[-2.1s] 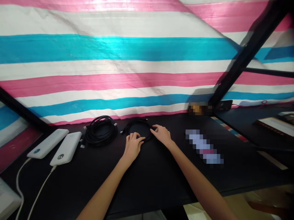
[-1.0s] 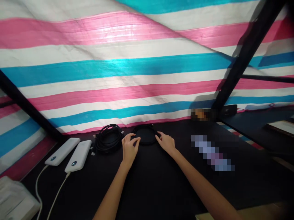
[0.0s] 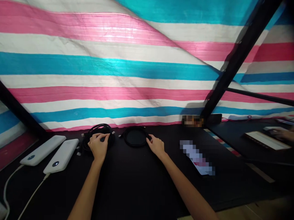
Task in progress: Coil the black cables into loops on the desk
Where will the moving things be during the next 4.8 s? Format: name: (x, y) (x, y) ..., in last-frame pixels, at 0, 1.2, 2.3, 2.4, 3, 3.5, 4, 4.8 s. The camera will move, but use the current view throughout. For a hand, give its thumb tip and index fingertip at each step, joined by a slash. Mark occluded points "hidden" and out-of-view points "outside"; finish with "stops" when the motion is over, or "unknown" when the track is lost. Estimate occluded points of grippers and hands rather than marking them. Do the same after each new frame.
left hand: (108, 134)/(108, 135) (114, 136)/(113, 138) (109, 141)/(107, 139) (108, 142)/(107, 140) (107, 141)/(106, 140) (105, 141)/(104, 143) (111, 142)/(106, 142) (100, 137)/(99, 138)
right hand: (148, 138)/(149, 135) (148, 138)/(149, 135) (149, 143)/(150, 137) stops

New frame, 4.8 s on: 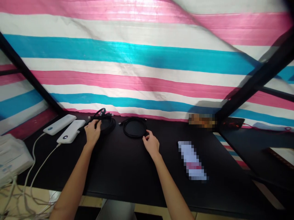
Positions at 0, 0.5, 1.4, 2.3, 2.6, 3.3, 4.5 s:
black cable with silver plugs: (97, 119) (83, 113) (127, 126) (132, 136) (138, 139) (138, 141) (122, 143)
left hand: (100, 122)/(100, 123) (79, 123)/(84, 123) (123, 136)/(125, 135) (137, 149)/(137, 147) (145, 158)/(143, 154) (146, 166)/(145, 153) (122, 147)/(128, 140)
right hand: (145, 137)/(146, 131) (144, 138)/(145, 131) (146, 133)/(144, 137) (142, 129)/(137, 134) (149, 126)/(140, 133) (144, 132)/(140, 133) (127, 161)/(125, 156)

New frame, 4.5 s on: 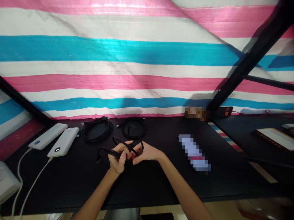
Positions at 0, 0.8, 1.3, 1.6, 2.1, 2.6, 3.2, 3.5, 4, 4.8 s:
black cable with silver plugs: (125, 147) (121, 141) (126, 135) (127, 133) (124, 132) (128, 128) (135, 130) (135, 130) (135, 134) (119, 144)
left hand: (126, 151)/(131, 142) (126, 152)/(130, 149) (121, 140)/(123, 146) (110, 137)/(115, 135) (92, 142)/(105, 137) (117, 139)/(123, 131) (135, 147)/(135, 158) (126, 141)/(127, 133) (139, 156)/(136, 140) (91, 142)/(94, 137)
right hand: (132, 165)/(129, 160) (126, 161)/(129, 158) (127, 156)/(127, 155) (135, 141)/(135, 143) (149, 129)/(146, 129) (141, 134)/(140, 135) (134, 139)/(132, 140) (137, 136)/(134, 136) (138, 140)/(134, 137) (150, 128)/(148, 140)

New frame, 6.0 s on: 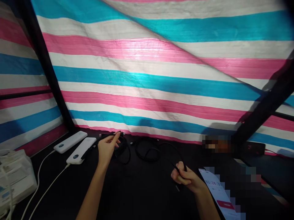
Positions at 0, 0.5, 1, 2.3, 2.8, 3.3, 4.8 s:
black cable with silver plugs: (136, 154) (134, 154) (140, 157) (160, 159) (157, 180) (157, 192) (149, 156)
left hand: (120, 134)/(120, 142) (119, 138)/(118, 138) (123, 145)/(132, 146) (151, 172)/(156, 163) (152, 171)/(154, 150) (158, 176)/(153, 173) (139, 152)/(139, 159)
right hand: (178, 169)/(174, 181) (184, 147)/(174, 152) (167, 150)/(158, 148) (173, 155)/(164, 151) outside outside (158, 155)/(156, 151)

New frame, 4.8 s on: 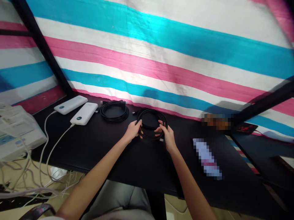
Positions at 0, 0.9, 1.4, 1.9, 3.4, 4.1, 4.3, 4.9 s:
left hand: (143, 120)/(142, 126) (146, 123)/(145, 129) (147, 123)/(145, 128) (146, 122)/(144, 125) (144, 115)/(141, 126) (142, 116)/(140, 125) (142, 118)/(140, 124) (143, 125)/(140, 118)
right hand: (161, 124)/(159, 121) (162, 125)/(161, 125) (161, 128)/(162, 121) (160, 128)/(162, 120) (167, 122)/(165, 124) (157, 130)/(160, 119) (159, 127)/(161, 119) (159, 128)/(162, 120)

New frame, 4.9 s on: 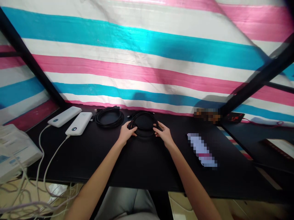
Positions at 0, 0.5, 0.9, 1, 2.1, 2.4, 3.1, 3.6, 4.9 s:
left hand: (138, 127)/(134, 121) (137, 122)/(134, 117) (136, 121)/(132, 116) (136, 121)/(132, 116) (128, 121)/(128, 118) (130, 120)/(130, 116) (135, 123)/(134, 124) (137, 125)/(137, 126) (120, 117)/(119, 118)
right hand: (153, 128)/(155, 121) (156, 125)/(158, 118) (154, 123)/(156, 117) (154, 123)/(156, 118) (163, 122)/(163, 119) (164, 123)/(164, 120) (160, 124)/(160, 119) (163, 123)/(165, 119) (164, 121)/(166, 119)

